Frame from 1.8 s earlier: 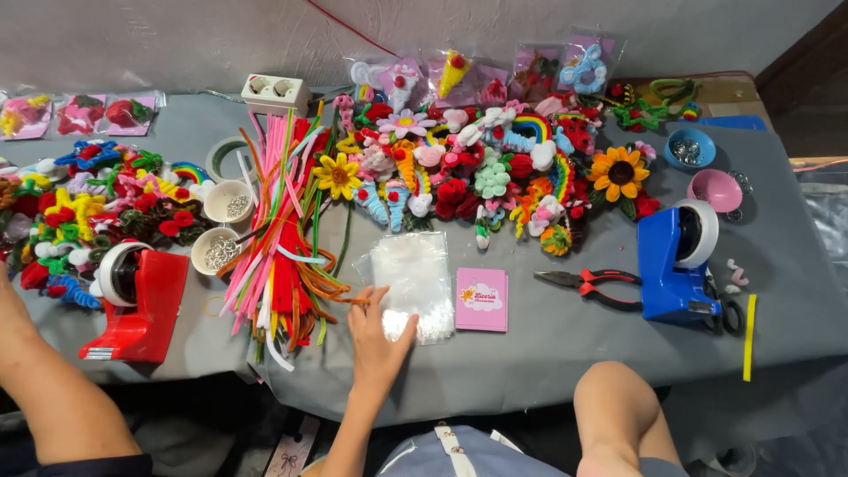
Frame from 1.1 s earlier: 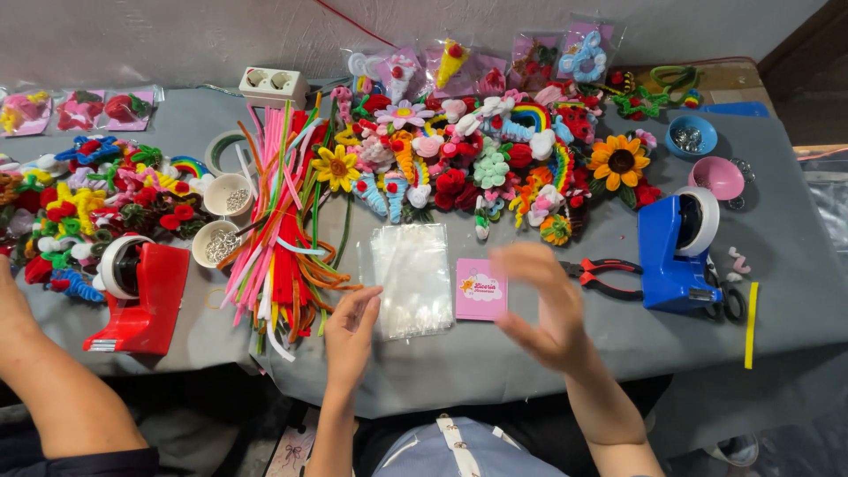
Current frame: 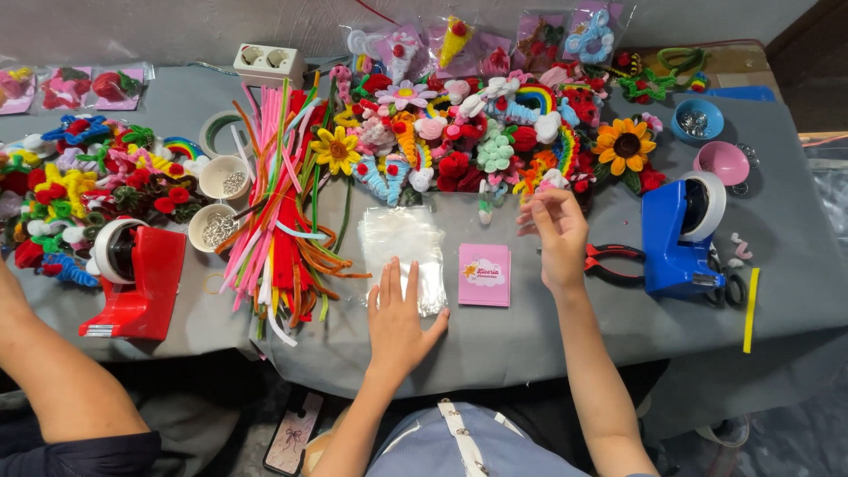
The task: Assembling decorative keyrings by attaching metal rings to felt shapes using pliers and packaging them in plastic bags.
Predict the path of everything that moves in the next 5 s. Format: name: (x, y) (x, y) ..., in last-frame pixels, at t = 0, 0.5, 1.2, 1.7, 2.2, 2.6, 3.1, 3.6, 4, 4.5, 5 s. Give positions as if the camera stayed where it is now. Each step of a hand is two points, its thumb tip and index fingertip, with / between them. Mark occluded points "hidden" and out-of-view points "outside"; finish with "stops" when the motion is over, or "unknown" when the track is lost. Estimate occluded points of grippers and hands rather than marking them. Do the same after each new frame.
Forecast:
clear plastic bag: (404, 254) (417, 268) (434, 271) (438, 275) (443, 279) (461, 292) (449, 287) (450, 265) (448, 263) (410, 260) (406, 271)
pink logo card: (484, 274) (484, 274) (506, 256) (534, 251) (500, 261) (465, 296) (448, 288) (446, 264) (441, 262) (399, 261) (398, 278)
left hand: (451, 313)/(415, 264) (479, 326)/(460, 271) (445, 288)/(424, 272) (447, 288)/(427, 276) (454, 289)/(436, 277) (464, 279)/(463, 277) (397, 237)/(438, 238) (421, 260)/(452, 257) (425, 259)/(453, 252) (393, 263)/(388, 247) (408, 191)/(394, 157)
right hand: (537, 201)/(535, 199) (484, 290)/(479, 256) (510, 248)/(522, 237) (552, 243)/(571, 246) (524, 258)/(544, 254) (482, 279)/(479, 275) (470, 276)/(468, 269) (480, 248)/(484, 245) (476, 251)/(479, 248) (461, 247)/(454, 238) (464, 271)/(475, 238)

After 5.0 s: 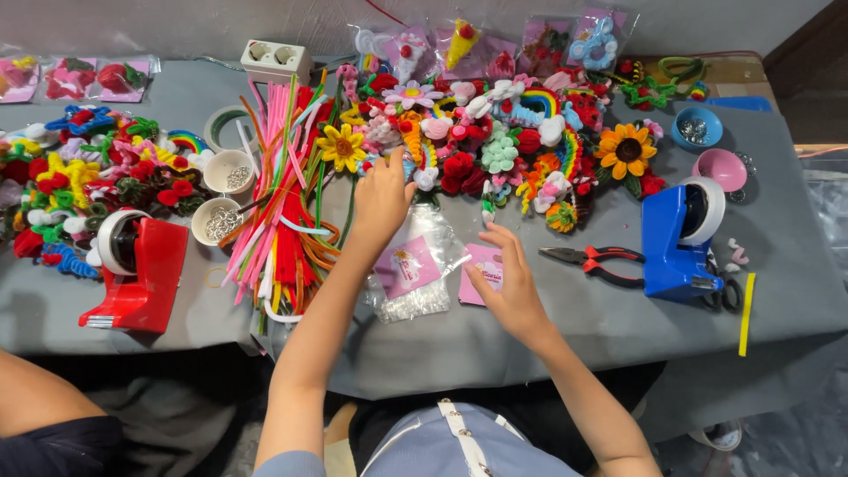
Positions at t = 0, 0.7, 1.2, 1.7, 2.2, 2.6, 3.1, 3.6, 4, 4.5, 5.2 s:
blue pipe-cleaner ice cream charm: (405, 167) (465, 231) (473, 257) (483, 267) (497, 275) (496, 286) (496, 289) hidden hidden hidden hidden
metal keyring with chain: hidden hidden (495, 256) (498, 266) (501, 277) (502, 285) (502, 288) (498, 288) (498, 287) (498, 289) hidden
left hand: (413, 189)/(400, 156) (461, 253)/(464, 209) (476, 278)/(465, 237) (484, 270)/(488, 266) (493, 282)/(498, 275) (492, 278)/(502, 275) (495, 283)/(502, 277) (494, 282)/(497, 275) (495, 283)/(496, 277) stops
right hand: (469, 268)/(480, 237) (506, 258)/(501, 239) (498, 248)/(490, 243) (501, 263)/(499, 256) (506, 271)/(502, 269) (507, 295)/(499, 293) (502, 296)/(497, 295) (498, 295)/(494, 293) (496, 294)/(496, 296) stops

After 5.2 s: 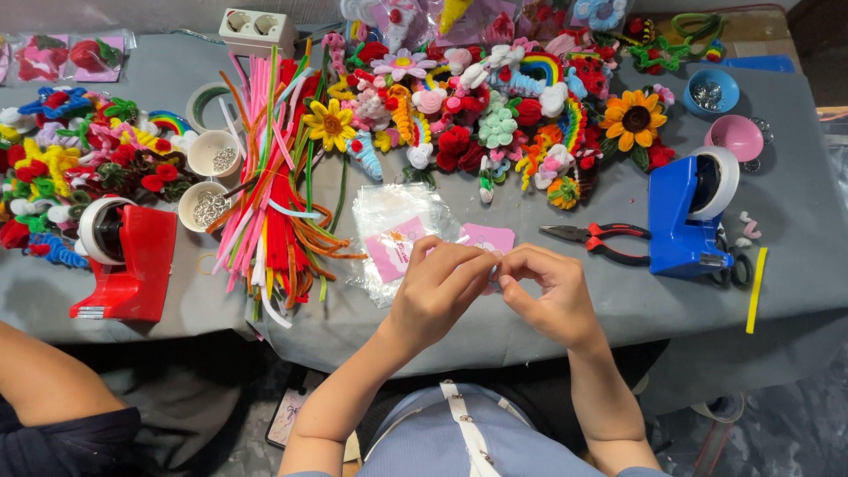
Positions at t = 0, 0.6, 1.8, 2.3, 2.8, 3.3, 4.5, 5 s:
blue pipe-cleaner ice cream charm: hidden hidden (478, 290) (474, 278) (471, 298) (453, 265) (458, 269) (459, 280)
metal keyring with chain: hidden hidden (508, 294) (500, 293) (489, 286) (477, 278) (481, 274) hidden
left hand: (490, 266)/(495, 262) (487, 278)/(496, 279) (488, 278)/(506, 290) (485, 291)/(474, 264) (482, 293)/(487, 291) (473, 278)/(465, 247) (469, 282)/(468, 258) (467, 274)/(471, 256)
right hand: (496, 276)/(495, 281) (498, 287)/(501, 296) (513, 298)/(514, 301) (503, 301)/(502, 300) (499, 302)/(498, 306) (472, 288)/(483, 276) (481, 275)/(482, 262) (482, 264)/(479, 262)

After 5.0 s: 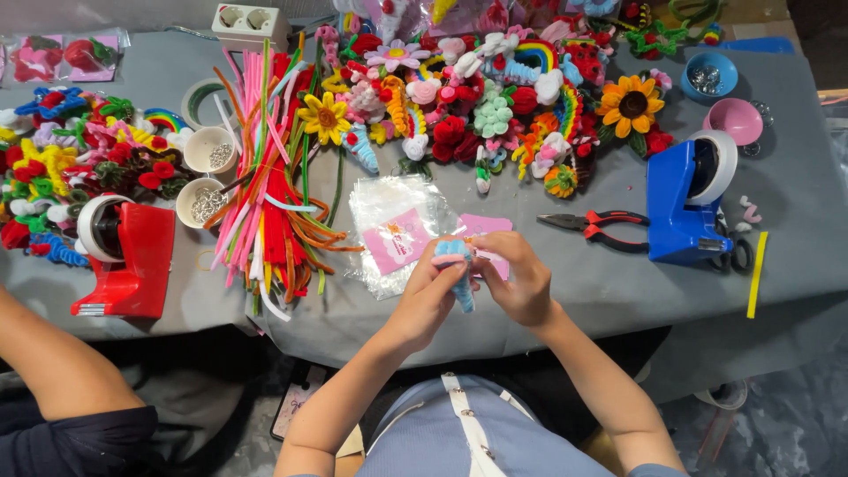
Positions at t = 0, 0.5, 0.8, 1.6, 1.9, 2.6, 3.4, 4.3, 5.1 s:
blue pipe-cleaner ice cream charm: (454, 269) (460, 275) (459, 280) (423, 263) (403, 266) (410, 275) (429, 274) stops
left hand: (462, 263)/(467, 245) (467, 268)/(475, 250) (466, 272)/(478, 259) (428, 260)/(432, 232) (407, 260)/(406, 239) (416, 268)/(416, 247) (433, 266)/(435, 247) (431, 270)/(432, 250) (432, 273)/(434, 253)
right hand: (477, 252)/(474, 249) (495, 247)/(470, 248) (487, 255)/(477, 246) (657, 156)/(649, 156) (811, 105)/(797, 99) (694, 82)/(706, 82) (722, 120)/(734, 119) (743, 114)/(730, 116) (732, 109)/(743, 110)

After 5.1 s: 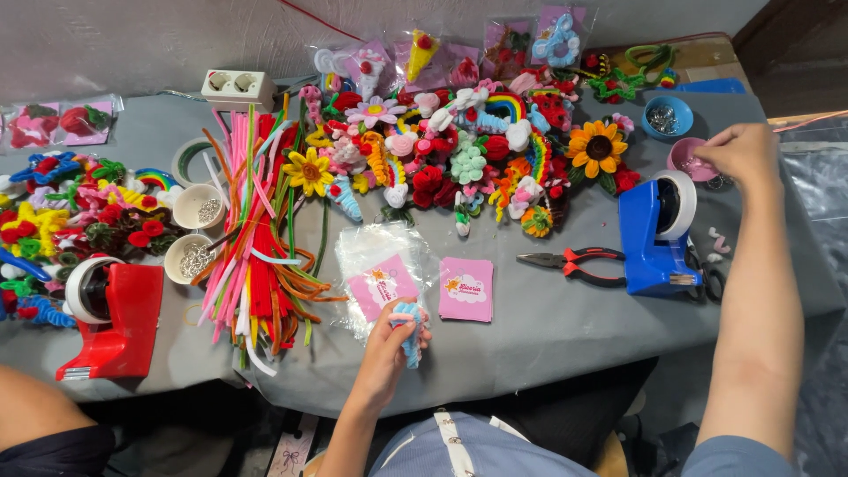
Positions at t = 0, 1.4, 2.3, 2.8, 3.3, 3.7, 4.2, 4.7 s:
silver metal keyring: (694, 160) (708, 161) (718, 143) (713, 141) (515, 266) hidden hidden hidden
right hand: (691, 151)/(701, 151) (712, 157)/(719, 147) (726, 143)/(711, 136) (722, 145)/(724, 136) (521, 267)/(520, 268) (586, 192)/(575, 183) (660, 121)/(665, 117) (692, 103)/(684, 94)

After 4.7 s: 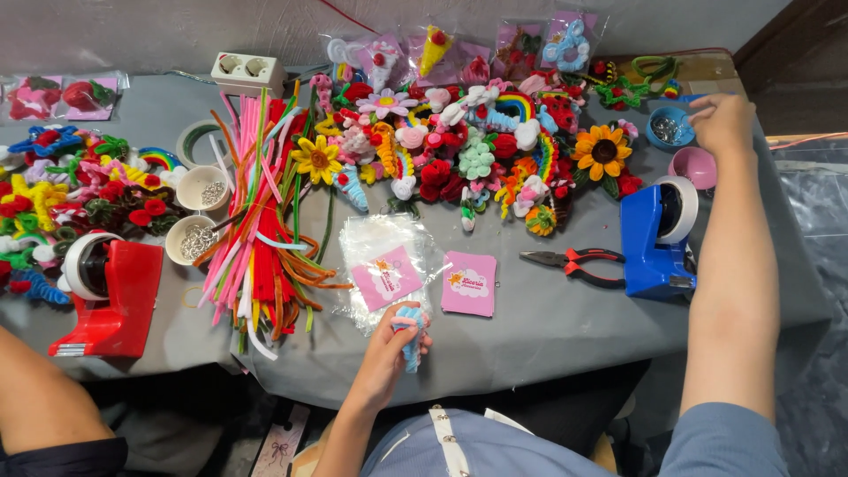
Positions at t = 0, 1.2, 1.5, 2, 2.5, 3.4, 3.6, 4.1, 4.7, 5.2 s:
blue pipe-cleaner ice cream charm: (411, 333) (423, 326) (443, 333) (452, 348) (455, 354) (468, 365) (468, 366) (464, 360) (465, 349) (457, 346)
left hand: (417, 326)/(420, 306) (431, 329)/(427, 296) (437, 329)/(447, 292) (456, 346)/(460, 316) (461, 350)/(462, 322) (468, 349)/(458, 336) (474, 351)/(465, 339) (468, 355)/(471, 348) (469, 342)/(468, 342) (448, 344)/(456, 346)
right hand: (696, 115)/(689, 105) (501, 288)/(502, 285) (479, 316)/(480, 307) (472, 353)/(479, 351) (485, 360)/(484, 348) (476, 334)/(471, 339) (481, 349)/(471, 352) (511, 326)/(508, 324) (483, 341)/(483, 345) (533, 292)/(524, 283)

